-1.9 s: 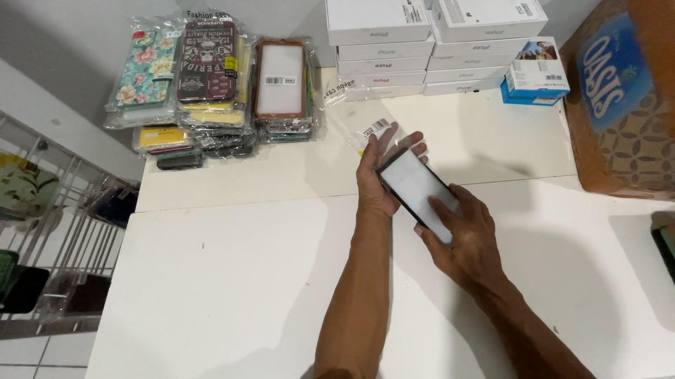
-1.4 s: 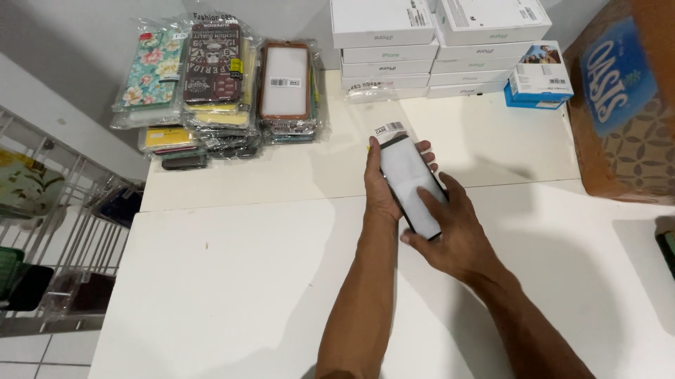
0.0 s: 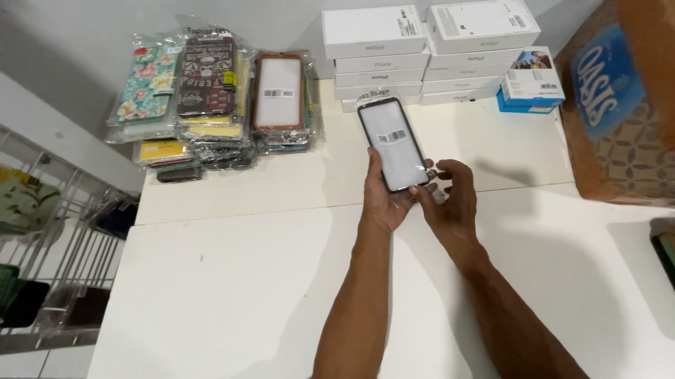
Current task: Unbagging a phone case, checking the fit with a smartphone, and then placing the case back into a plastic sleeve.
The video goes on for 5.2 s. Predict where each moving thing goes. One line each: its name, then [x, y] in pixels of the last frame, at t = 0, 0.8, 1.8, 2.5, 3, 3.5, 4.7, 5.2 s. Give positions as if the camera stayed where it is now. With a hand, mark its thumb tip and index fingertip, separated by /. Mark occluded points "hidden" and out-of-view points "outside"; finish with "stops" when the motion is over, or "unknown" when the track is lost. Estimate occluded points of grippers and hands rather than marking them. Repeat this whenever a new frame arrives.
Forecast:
black-rimmed phone case: [393, 145] [393, 151] [385, 162] [377, 169] [375, 162] [374, 157] [391, 157] [387, 151]
clear plastic sleeve with barcode: [392, 141] [392, 148] [385, 159] [376, 166] [374, 160] [373, 153] [391, 153] [387, 146]
left hand: [369, 139]/[411, 148] [423, 193]/[414, 173] [391, 188]/[372, 173] [371, 187]/[348, 178] [370, 189]/[343, 185] [368, 201]/[348, 181] [391, 203]/[373, 178] [386, 199]/[372, 179]
right hand: [414, 189]/[441, 168] [434, 186]/[434, 174] [432, 189]/[429, 167] [406, 205]/[405, 198] [408, 194]/[403, 194] [422, 179]/[414, 175] [411, 189]/[411, 173] [404, 203]/[404, 181]

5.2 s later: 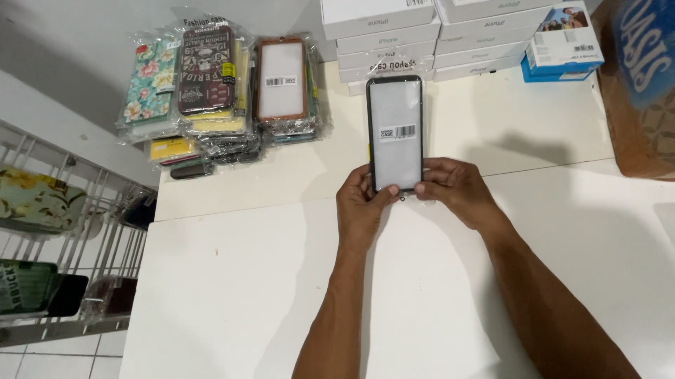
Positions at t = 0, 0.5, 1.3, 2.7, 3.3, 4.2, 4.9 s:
black-rimmed phone case: [397, 135] [386, 136] [380, 152] [381, 150] [378, 151] [384, 149] [398, 133]
clear plastic sleeve with barcode: [397, 130] [386, 132] [379, 148] [379, 144] [375, 146] [383, 144] [396, 125]
left hand: [397, 187]/[382, 166] [393, 186]/[377, 168] [391, 183]/[371, 172] [382, 182]/[375, 188] [378, 185]/[375, 186] [380, 181]/[364, 175] [386, 181]/[380, 173]
right hand: [418, 190]/[417, 165] [415, 192]/[416, 164] [410, 194]/[408, 179] [419, 174]/[420, 175] [396, 199]/[397, 182] [410, 174]/[414, 167] [422, 176]/[414, 174]

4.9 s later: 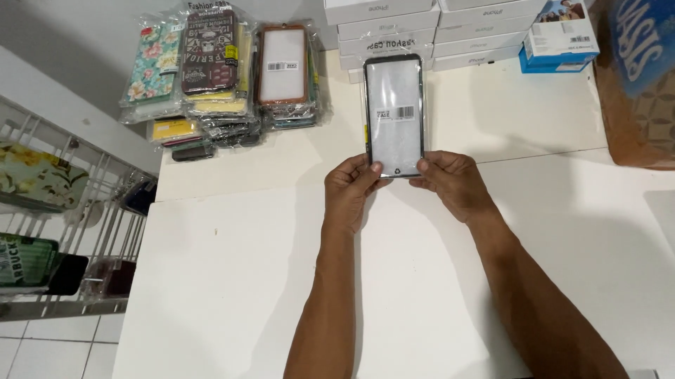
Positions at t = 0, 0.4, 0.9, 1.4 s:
black-rimmed phone case: [395, 117] [397, 117] [388, 161] [408, 211]
clear plastic sleeve with barcode: [394, 108] [397, 110] [388, 155] [407, 203]
left hand: [383, 163]/[378, 156] [384, 166]/[378, 160] [385, 171]/[380, 163] [392, 162]/[392, 154]
right hand: [419, 160]/[411, 158] [417, 161]/[413, 162] [422, 165]/[418, 174] [412, 159]/[410, 145]

